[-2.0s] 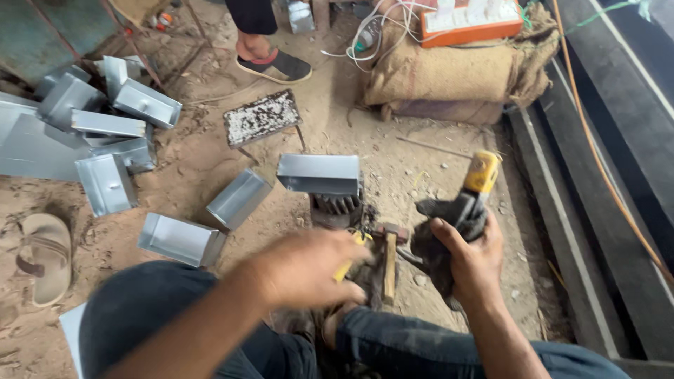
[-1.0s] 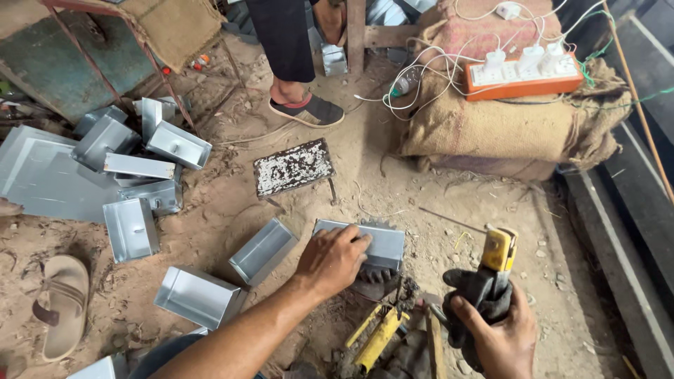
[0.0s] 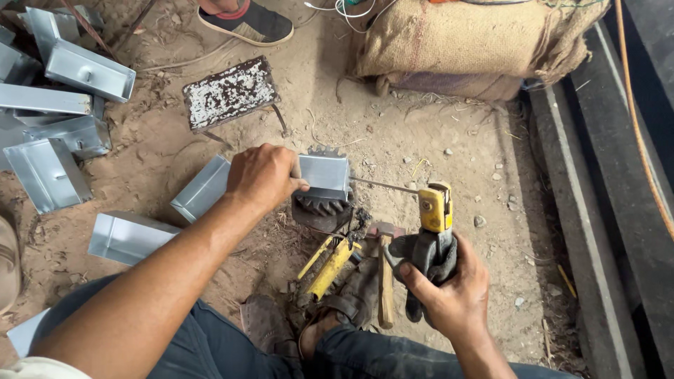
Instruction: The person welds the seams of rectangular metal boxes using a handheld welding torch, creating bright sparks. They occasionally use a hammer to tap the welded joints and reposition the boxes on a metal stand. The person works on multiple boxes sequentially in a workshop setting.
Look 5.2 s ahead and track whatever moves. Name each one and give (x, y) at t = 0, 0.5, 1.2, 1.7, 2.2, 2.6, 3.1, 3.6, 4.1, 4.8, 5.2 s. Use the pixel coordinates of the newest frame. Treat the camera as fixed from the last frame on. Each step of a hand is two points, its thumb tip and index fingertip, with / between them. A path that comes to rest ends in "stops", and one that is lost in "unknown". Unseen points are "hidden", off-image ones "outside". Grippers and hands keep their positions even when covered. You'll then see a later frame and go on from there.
yellow welding electrode holder with glove-wrapped grip and cable: (434, 240) (428, 249) (422, 247) (421, 246) (421, 245) (427, 249) (430, 243) (434, 242) stops
left hand: (310, 187)/(297, 180) (308, 187)/(295, 179) (306, 184)/(294, 179) (306, 184)/(294, 179) (306, 185)/(294, 181) (311, 184)/(298, 175) (308, 185)/(298, 175) (306, 183)/(298, 174) (309, 184)/(305, 156) stops
right hand: (405, 268)/(424, 240) (399, 275)/(421, 245) (396, 273)/(415, 244) (399, 272)/(409, 240) (397, 272)/(411, 242) (393, 271)/(411, 241) (400, 267)/(421, 241) (406, 265)/(427, 238) stops

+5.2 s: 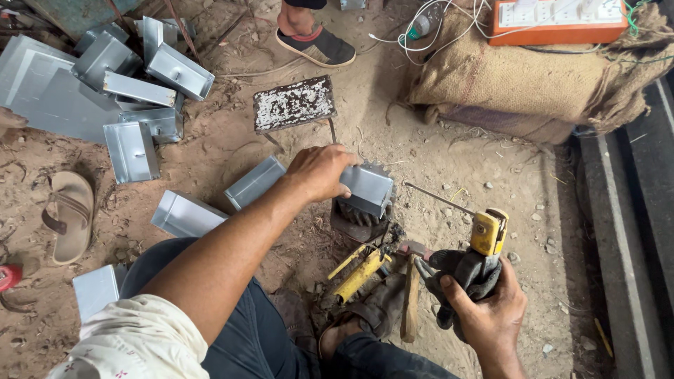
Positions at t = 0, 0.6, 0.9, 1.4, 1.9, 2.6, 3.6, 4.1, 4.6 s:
rectangular silver metal box: (356, 185) (357, 187) (356, 187) (355, 186) (354, 185) (350, 177) (349, 177) (352, 179) (346, 176)
yellow welding electrode holder with glove-wrapped grip and cable: (479, 261) (481, 263) (480, 261) (477, 260) (477, 259) (475, 257) (449, 271) (449, 280) (450, 274)
left hand: (347, 198)/(357, 167) (349, 193)/(338, 176) (349, 194)/(338, 176) (351, 192)/(341, 176) (350, 193)/(337, 178) (350, 186)/(336, 184) (348, 189)/(333, 183) (349, 188)/(337, 179) (345, 189)/(332, 183)
right hand: (446, 278)/(471, 260) (448, 279)/(470, 262) (448, 278)/(470, 260) (444, 278)/(466, 257) (444, 278)/(468, 256) (445, 278)/(461, 255) (423, 291)/(441, 267) (423, 303)/(434, 267) (424, 291)/(445, 266)

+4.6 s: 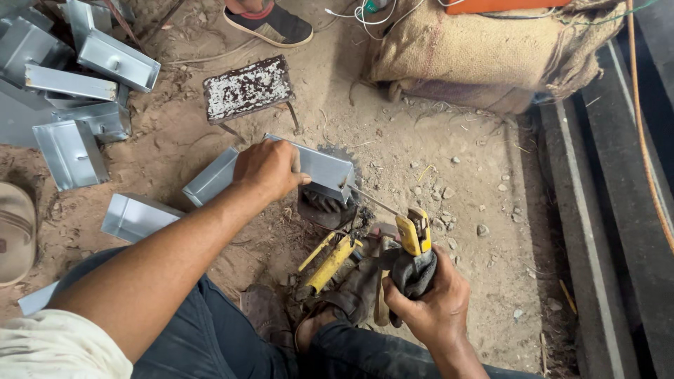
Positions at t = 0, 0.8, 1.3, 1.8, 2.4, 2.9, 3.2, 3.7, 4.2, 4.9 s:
rectangular silver metal box: (309, 167) (310, 167) (308, 167) (310, 167) (312, 168) (310, 170) (311, 168) (306, 162) (307, 166) (276, 184)
yellow welding electrode holder with glove-wrapped grip and cable: (416, 261) (418, 262) (418, 264) (416, 262) (416, 262) (421, 257) (418, 257) (416, 254) (433, 250) (437, 251)
left hand: (308, 182)/(293, 176) (309, 180)/(295, 175) (309, 182)/(294, 178) (309, 181)/(294, 175) (305, 180)/(296, 171) (311, 180)/(295, 175) (310, 180)/(294, 175) (300, 170)/(292, 164) (308, 177)/(293, 168) (296, 89)/outside
right hand: (391, 282)/(411, 254) (388, 280)/(413, 247) (388, 279)/(412, 251) (391, 282)/(408, 255) (387, 281)/(411, 261) (392, 277)/(415, 253) (391, 275)/(413, 248) (389, 277)/(412, 250) (397, 263)/(419, 239) (404, 266)/(429, 243)

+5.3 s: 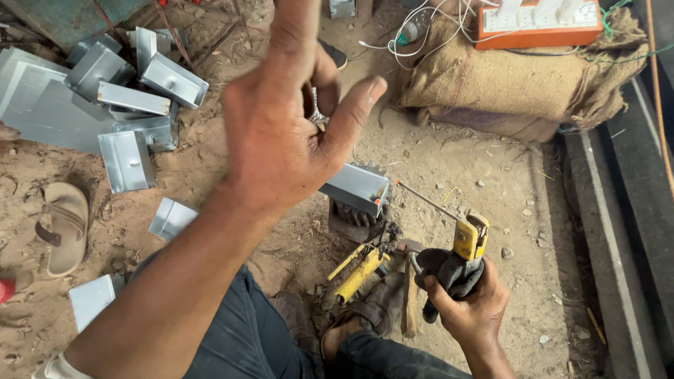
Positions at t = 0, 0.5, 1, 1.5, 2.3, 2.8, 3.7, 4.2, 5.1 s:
yellow welding electrode holder with glove-wrapped grip and cable: (462, 264) (459, 264) (459, 265) (457, 264) (458, 263) (446, 261) (446, 261) (437, 260) (440, 260)
left hand: (362, 86)/outside (336, 185)/(331, 173) (337, 187)/(330, 174) (338, 187)/(331, 175) (337, 191)/(330, 177) (335, 191)/(328, 177) (334, 191)/(328, 178) (333, 167)/(327, 162) (338, 183)/(329, 175)
right hand: (430, 277)/(451, 256) (427, 277)/(453, 256) (427, 277)/(447, 257) (425, 276)/(450, 255) (423, 278)/(444, 256) (419, 277)/(435, 256) (416, 276)/(436, 256) (412, 279)/(436, 264) (414, 273)/(439, 259)

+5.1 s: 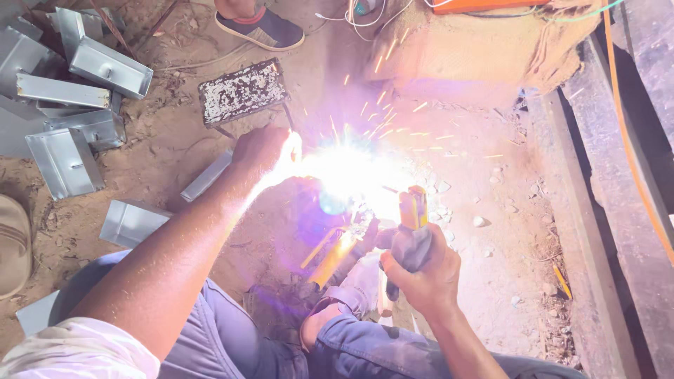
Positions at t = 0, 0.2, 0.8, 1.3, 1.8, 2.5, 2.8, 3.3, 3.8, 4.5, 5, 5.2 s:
yellow welding electrode holder with glove-wrapped grip and cable: (412, 237) (411, 235) (418, 222) (419, 223) (420, 222) (427, 221) (434, 220) (432, 220) (433, 221) (447, 223) (450, 244) (453, 237)
left hand: (303, 168)/(293, 161) (301, 165)/(292, 158) (299, 171)/(289, 157) (303, 166)/(291, 156) (305, 160)/(288, 151) (306, 162)/(287, 153) (304, 161)/(289, 150) (295, 184)/(300, 159) (300, 132)/(302, 140) (312, 213)/(311, 196) (317, 196)/(316, 183) (318, 194)/(319, 192)
right hand: (387, 252)/(411, 235) (387, 254)/(412, 235) (391, 240)/(408, 222) (392, 240)/(409, 223) (393, 240)/(411, 222) (397, 237)/(413, 220) (406, 233)/(427, 219) (403, 235)/(424, 222) (402, 236)/(422, 223) (435, 217)/(422, 218) (440, 226)/(435, 233) (441, 225)/(437, 229)

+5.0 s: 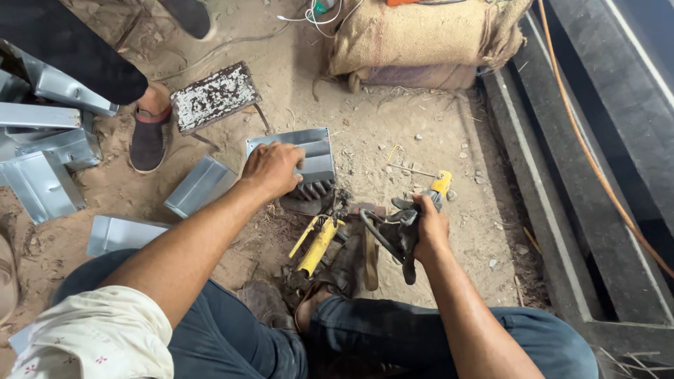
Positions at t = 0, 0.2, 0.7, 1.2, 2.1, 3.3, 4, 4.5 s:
rectangular silver metal box: (292, 158) (292, 158) (285, 173) (291, 163) stops
yellow welding electrode holder with glove-wrapped grip and cable: (427, 211) (428, 203) (429, 196) (423, 185) (426, 184) (441, 238) (446, 235) (452, 237)
left hand: (298, 181)/(296, 169) (299, 179)/(300, 178) (291, 163)/(293, 155) (289, 182)/(295, 147) (289, 178)/(298, 141) (291, 175)/(297, 139) stops
right hand: (416, 195)/(412, 203) (416, 193)/(413, 198) (411, 191)/(410, 195) (400, 191)/(411, 191) (405, 190)/(413, 188) (446, 199)/(482, 197) (380, 250)/(378, 241) (402, 289)/(398, 282)

